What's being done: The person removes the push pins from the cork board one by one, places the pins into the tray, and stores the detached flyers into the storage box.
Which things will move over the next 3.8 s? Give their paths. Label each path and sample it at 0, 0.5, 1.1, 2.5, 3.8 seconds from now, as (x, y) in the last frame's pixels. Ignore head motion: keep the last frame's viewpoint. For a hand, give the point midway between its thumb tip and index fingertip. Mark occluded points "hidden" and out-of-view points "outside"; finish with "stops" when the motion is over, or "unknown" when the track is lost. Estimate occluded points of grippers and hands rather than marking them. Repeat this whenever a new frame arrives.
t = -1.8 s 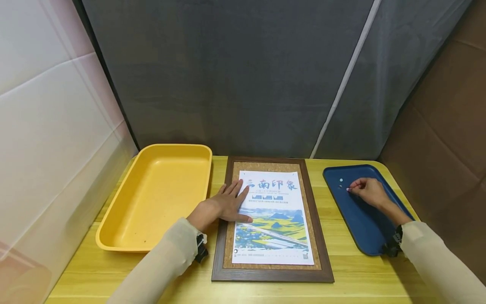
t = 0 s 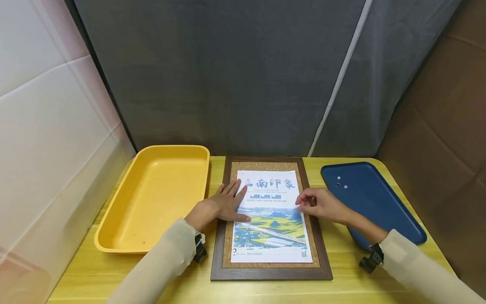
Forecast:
right hand: (286, 207) (269, 223) (247, 240) (227, 247) (228, 249)

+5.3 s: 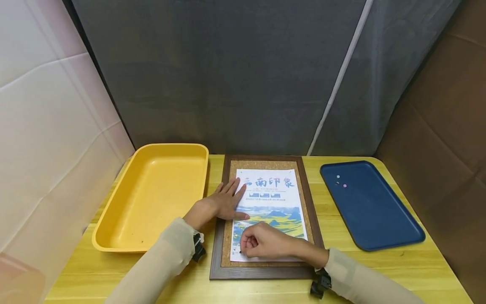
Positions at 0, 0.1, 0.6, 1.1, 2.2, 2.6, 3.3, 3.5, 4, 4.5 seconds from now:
dark blue push pin: (241, 252) (244, 250) (256, 239) (271, 229) hidden hidden hidden hidden hidden hidden
right hand: (235, 250) (237, 248) (246, 237) (262, 228) (288, 216) (295, 211) (310, 202) (315, 200) (325, 198) (332, 196)

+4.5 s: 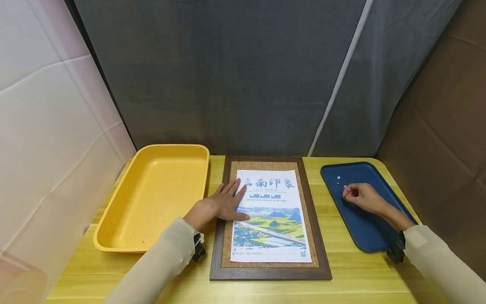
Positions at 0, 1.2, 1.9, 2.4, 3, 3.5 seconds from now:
left hand: (238, 200) (235, 190) stops
right hand: (332, 197) (324, 188) (295, 193) (289, 196) (285, 197) unknown

